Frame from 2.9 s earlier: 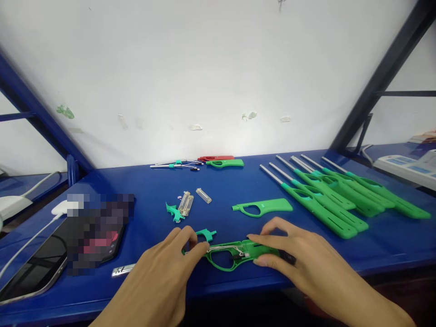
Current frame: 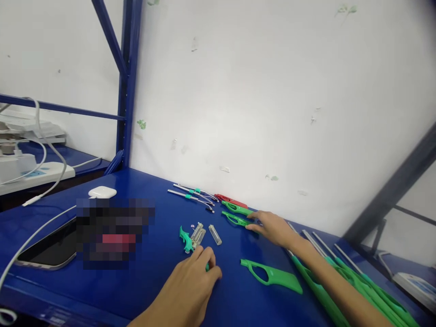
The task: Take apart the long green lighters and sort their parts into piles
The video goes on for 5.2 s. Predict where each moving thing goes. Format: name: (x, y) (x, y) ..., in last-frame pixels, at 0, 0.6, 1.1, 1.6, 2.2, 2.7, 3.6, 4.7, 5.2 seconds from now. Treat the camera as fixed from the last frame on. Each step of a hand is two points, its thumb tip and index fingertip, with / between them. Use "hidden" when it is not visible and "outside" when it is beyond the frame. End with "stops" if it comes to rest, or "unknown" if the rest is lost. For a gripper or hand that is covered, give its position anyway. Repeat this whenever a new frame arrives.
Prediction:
green lighter shell cover: (274, 275) (267, 275) (249, 225) (244, 218) (243, 215) stops
teal lighter trigger: (208, 267) hidden hidden hidden hidden hidden hidden (184, 249) (184, 249)
clear fuel tank: (215, 234) (215, 234) (214, 231) (211, 230) (212, 229) (209, 227) (203, 222) stops
small red and purple screwdriver: hidden hidden hidden hidden hidden hidden (308, 267) (324, 284) (311, 288)
long green lighter body: (317, 286) (317, 286) (317, 286) (317, 286) (317, 286) (317, 286) (332, 305) (257, 277) (257, 290)
left hand: (201, 279)/(216, 283) (222, 287)/(232, 285) (235, 281)/(234, 251) (232, 278)/(229, 252) (225, 277)/(228, 252) (222, 272)/(229, 248) (205, 255)/(212, 239) (203, 273)/(220, 278) (207, 287)/(217, 293)
right hand: (248, 227)/(248, 219) (285, 288)/(271, 270) (266, 235)/(260, 230) (250, 229)/(247, 220) unknown

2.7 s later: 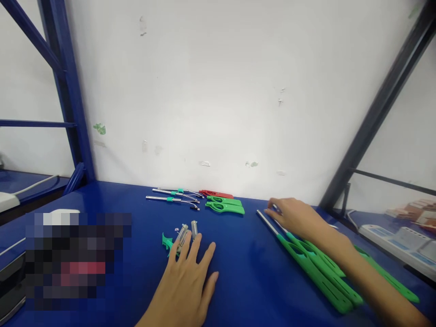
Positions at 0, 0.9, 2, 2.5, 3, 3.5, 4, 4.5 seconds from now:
small red and purple screwdriver: hidden (292, 242) (301, 260) (291, 267) (288, 258) (288, 257) (288, 262) (285, 260)
long green lighter body: (315, 271) (309, 276) (235, 278) (234, 290) stops
left hand: (212, 270)/(217, 244) (192, 258)/(199, 239) (188, 280)/(207, 280) (193, 293)/(205, 295) (210, 302)/(227, 287) (213, 300)/(229, 285) (214, 299)/(230, 280) (213, 301)/(230, 282)
right hand: (266, 214)/(268, 209) (278, 240)/(288, 246) (298, 220)/(292, 236) (307, 235)/(305, 254) (294, 236)/(287, 254) (286, 242)/(279, 238) (290, 245)/(284, 241) (280, 248)/(279, 244)

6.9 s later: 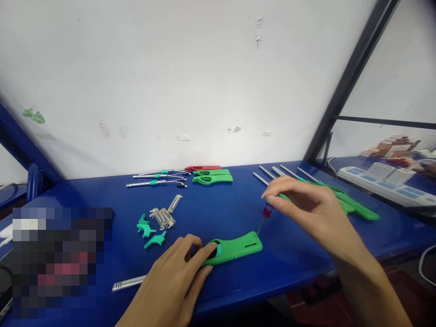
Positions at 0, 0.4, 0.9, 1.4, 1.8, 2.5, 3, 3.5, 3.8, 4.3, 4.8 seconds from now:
right hand: (266, 198)/(263, 200) (266, 199)/(261, 199) (267, 198)/(260, 197) (265, 199)/(264, 195) (264, 200)/(258, 194) (263, 203)/(257, 194) (260, 208)/(253, 196) (258, 211)/(254, 199) (259, 212)/(256, 205) (261, 208)/(256, 202) (256, 235)/(257, 237)

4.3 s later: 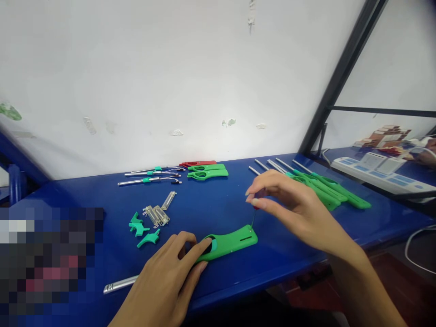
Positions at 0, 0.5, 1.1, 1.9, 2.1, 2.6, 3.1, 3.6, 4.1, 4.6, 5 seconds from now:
small red and purple screwdriver: (256, 204) hidden hidden hidden hidden hidden hidden hidden hidden hidden (287, 244)
long green lighter body: (221, 245) (221, 246) (222, 247) (219, 242) (216, 239) (216, 239) (217, 240) (218, 240) (225, 255) (231, 254) (237, 247)
tiny screw: hidden (251, 227) (251, 229) (244, 220) (239, 217) (250, 204) (168, 216) (143, 218) hidden hidden hidden
left hand: (199, 257)/(214, 238) (199, 257)/(214, 239) (198, 259)/(216, 247) (192, 256)/(212, 240) (191, 255)/(209, 237) (190, 254)/(208, 237) (192, 258)/(209, 238) (196, 263)/(209, 238) (205, 265)/(212, 252) (191, 269)/(207, 254) (190, 261)/(202, 253)
right hand: (254, 203)/(249, 196) (251, 229)/(252, 230) (250, 227)/(255, 233) (243, 216)/(246, 224) (242, 212)/(242, 220) (248, 200)/(251, 206) (170, 212)/(173, 215) (141, 215)/(146, 216) unknown

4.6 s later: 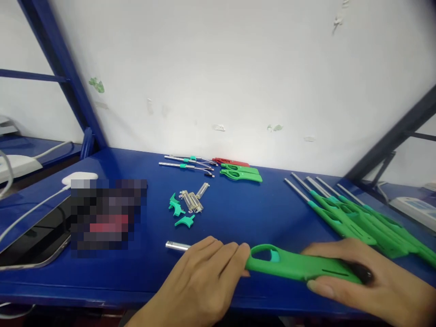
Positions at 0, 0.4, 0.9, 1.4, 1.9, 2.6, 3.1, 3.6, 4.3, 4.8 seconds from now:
small red and purple screwdriver: hidden (340, 276) (298, 279) (314, 262) (339, 261) (336, 284) (337, 289) (338, 289) (343, 295) (297, 258)
long green lighter body: (286, 264) (275, 258) (270, 264) (268, 268) (278, 266) (279, 270) (279, 270) (284, 273) (287, 265) (270, 262)
green lighter shell cover: hidden hidden hidden (280, 244) (291, 227) (301, 229) stops
teal lighter trigger: hidden hidden hidden (258, 262) (258, 262) (261, 265) (256, 251) (238, 229) stops
clear fuel tank: hidden hidden hidden hidden (291, 262) (293, 266) (293, 266) (290, 257) (289, 255) (254, 235)
metal nozzle tube with wires: hidden hidden hidden (218, 251) (191, 246) (194, 245) (190, 243) (210, 247) (206, 252) (232, 252)
left hand: (239, 264)/(251, 254) (227, 254)/(238, 251) (228, 250)/(238, 252) (222, 248)/(232, 254) (243, 250)/(251, 255) (239, 249)/(250, 262) (243, 244)/(247, 249) (264, 253)/(272, 250) (268, 252)/(272, 240) (229, 231)/(233, 238)

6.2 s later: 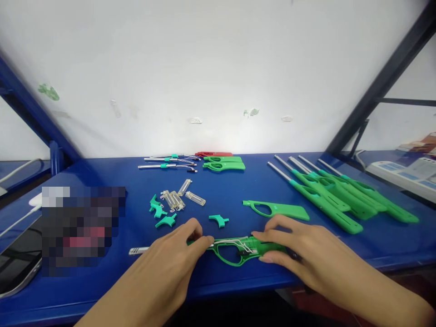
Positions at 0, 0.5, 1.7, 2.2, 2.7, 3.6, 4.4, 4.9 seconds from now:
small red and purple screwdriver: (293, 253) (295, 255) (292, 256) (321, 250) hidden hidden hidden hidden
long green lighter body: (249, 248) (248, 247) (244, 244) (271, 243) (277, 210) (267, 219) stops
green lighter shell cover: (277, 210) (277, 210) (277, 210) (277, 210) (277, 210) (271, 195) (273, 216) (276, 235)
teal lighter trigger: (219, 220) (219, 220) (219, 220) (219, 220) (219, 220) hidden (187, 206) (191, 207)
metal nozzle tube with wires: (211, 243) (194, 243) (165, 155) (173, 168) (169, 168) (159, 167) stops
left hand: (188, 249)/(215, 250) (184, 249)/(222, 239) (180, 156)/(180, 156) (174, 174)/(176, 167) unknown
right hand: (263, 252)/(251, 240) (264, 253)/(250, 237) (261, 251)/(251, 240) (288, 246)/(276, 235) (288, 214)/(281, 206) (280, 197)/(267, 192) (287, 220)/(269, 202) (279, 238)/(272, 218)

